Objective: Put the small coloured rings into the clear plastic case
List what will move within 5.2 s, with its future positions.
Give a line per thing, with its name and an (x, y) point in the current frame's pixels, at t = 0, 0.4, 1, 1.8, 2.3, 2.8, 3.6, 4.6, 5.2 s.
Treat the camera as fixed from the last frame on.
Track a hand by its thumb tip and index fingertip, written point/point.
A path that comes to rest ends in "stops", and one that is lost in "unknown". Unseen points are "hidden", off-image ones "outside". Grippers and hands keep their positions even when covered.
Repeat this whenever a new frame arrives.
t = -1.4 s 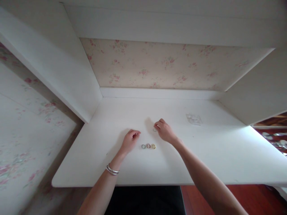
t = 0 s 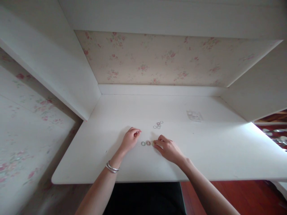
grey-blue ring: hidden hidden hidden (160, 132) (158, 143) stops
grey-blue ring: (155, 127) (155, 127) (155, 127) (155, 127) (155, 127) (155, 127) (157, 126) (159, 142) (159, 142)
left hand: (140, 132)/(142, 132) (140, 132)/(142, 132) (140, 132)/(142, 133) (140, 132)/(142, 133) (141, 134)/(144, 134) (147, 134)/(149, 135) (158, 131)/(158, 133) (152, 132)/(152, 133) (142, 132)/(142, 133)
right hand: (156, 144)/(155, 145) (156, 144)/(154, 145) (160, 137)/(158, 137) (161, 133)/(158, 134) (161, 143)/(158, 144) (168, 142)/(165, 143) (170, 142)/(167, 142) (167, 139)/(164, 139) (162, 128)/(160, 130)

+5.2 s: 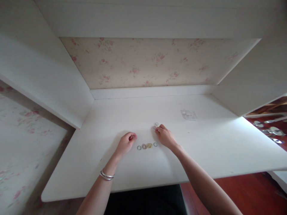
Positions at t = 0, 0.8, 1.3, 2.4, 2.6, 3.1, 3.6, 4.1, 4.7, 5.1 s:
grey-blue ring: (156, 128) (155, 145) (156, 144) hidden hidden hidden hidden hidden hidden hidden
grey-blue ring: (157, 124) (157, 124) (157, 124) (156, 126) (155, 136) (155, 144) (155, 144) (155, 144) hidden hidden
pink ring: (155, 128) (155, 128) (155, 128) (155, 128) (155, 128) (155, 128) (155, 128) (155, 131) (154, 137) (154, 138)
left hand: (137, 136)/(137, 138) (137, 138)/(138, 139) (145, 137)/(145, 138) (157, 129)/(158, 131) (157, 136)/(158, 137) (157, 145)/(158, 147) (145, 136)/(144, 136) (134, 136)/(135, 136) (134, 137)/(135, 139) (135, 138)/(136, 139)
right hand: (157, 131)/(155, 132) (158, 145)/(155, 147) (164, 143)/(161, 144) (164, 143)/(161, 144) (164, 143)/(161, 144) (164, 143)/(160, 144) (161, 139)/(158, 137) (157, 133)/(154, 133) (155, 138)/(152, 138) (157, 142)/(154, 141)

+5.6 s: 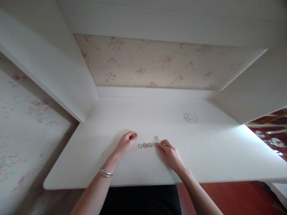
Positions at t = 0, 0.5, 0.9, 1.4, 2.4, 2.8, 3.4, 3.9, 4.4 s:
clear plastic compartment case: (191, 118) (191, 118) (191, 118) (191, 118) (191, 118) (190, 119) (178, 118) (141, 127) (143, 125)
clear plastic lid: (191, 117) (191, 117) (191, 117) (191, 117) (191, 117) (190, 118) (178, 117) (142, 125) (152, 125)
pink ring: (156, 138) (156, 138) (157, 138) (155, 138) (145, 145) stops
left hand: (138, 136)/(138, 137) (152, 138)/(152, 139) (158, 138)/(158, 139) (158, 138)/(158, 140) (150, 136)/(149, 137) (140, 133)/(140, 134) (138, 131)/(137, 128) (144, 131)/(139, 118) (147, 132)/(142, 119)
right hand: (160, 147)/(156, 146) (169, 143)/(165, 143) (172, 142)/(168, 142) (173, 142)/(167, 142) (173, 138)/(169, 135) (186, 118)/(191, 114) (176, 117)/(177, 113) (144, 130)/(142, 123) (157, 122)/(154, 122)

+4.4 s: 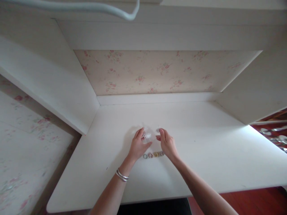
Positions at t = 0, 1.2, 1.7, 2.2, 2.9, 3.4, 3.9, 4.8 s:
clear plastic lid: (156, 133) (176, 132) stops
green ring: hidden hidden hidden hidden hidden (146, 156) (145, 156) (143, 147)
left hand: (151, 142)/(145, 128) (150, 142)/(145, 128) (142, 145)/(144, 145) (143, 148)/(146, 148) (143, 148)/(146, 148) (144, 148)/(147, 149) (144, 155)/(146, 154) (145, 147)/(145, 147)
right hand: (161, 131)/(157, 130) (185, 134)/(184, 131) (178, 141)/(177, 141) (170, 145)/(169, 145) stops

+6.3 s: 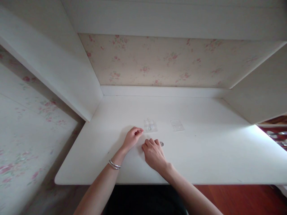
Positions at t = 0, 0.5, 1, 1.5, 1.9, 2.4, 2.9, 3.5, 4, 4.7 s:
green ring: (143, 146) (143, 146) (143, 146) (142, 145) (141, 147) (141, 146) (142, 138) (148, 127) stops
green ring: (143, 146) (149, 130) (149, 129) (149, 129) (149, 129) (149, 129) (149, 129) hidden hidden hidden
left hand: (142, 132)/(144, 131) (142, 132)/(143, 132) (140, 144)/(142, 141) (142, 146)/(144, 145) (143, 146)/(143, 148) (144, 147)/(143, 146) (146, 140)/(145, 140) (150, 126)/(150, 127) (143, 134)/(144, 134) (144, 140)/(146, 141)
right hand: (145, 149)/(144, 151) (150, 135)/(149, 137) (155, 128)/(154, 129) (170, 135)/(168, 136) (170, 137)/(167, 137) (169, 138)/(166, 138) (170, 138)/(166, 138) (170, 138)/(166, 138) (159, 145)/(156, 145) (152, 147)/(149, 147)

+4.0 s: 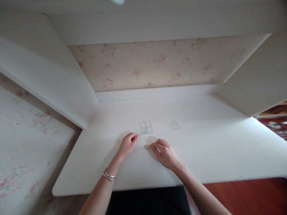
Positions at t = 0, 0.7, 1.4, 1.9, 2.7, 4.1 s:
pink ring: (148, 147) (147, 148) (151, 129) hidden hidden hidden
pink ring: hidden hidden (145, 148) (146, 147) (145, 140) hidden
left hand: (138, 136)/(139, 137) (139, 143)/(141, 143) (145, 151)/(149, 148) (146, 149)/(148, 149) (145, 141)/(147, 141) (138, 137)/(139, 136)
right hand: (154, 147)/(151, 147) (148, 149)/(145, 149) (151, 129)/(149, 130) (160, 131)/(159, 132) (164, 131)/(162, 132) (148, 149)/(146, 149)

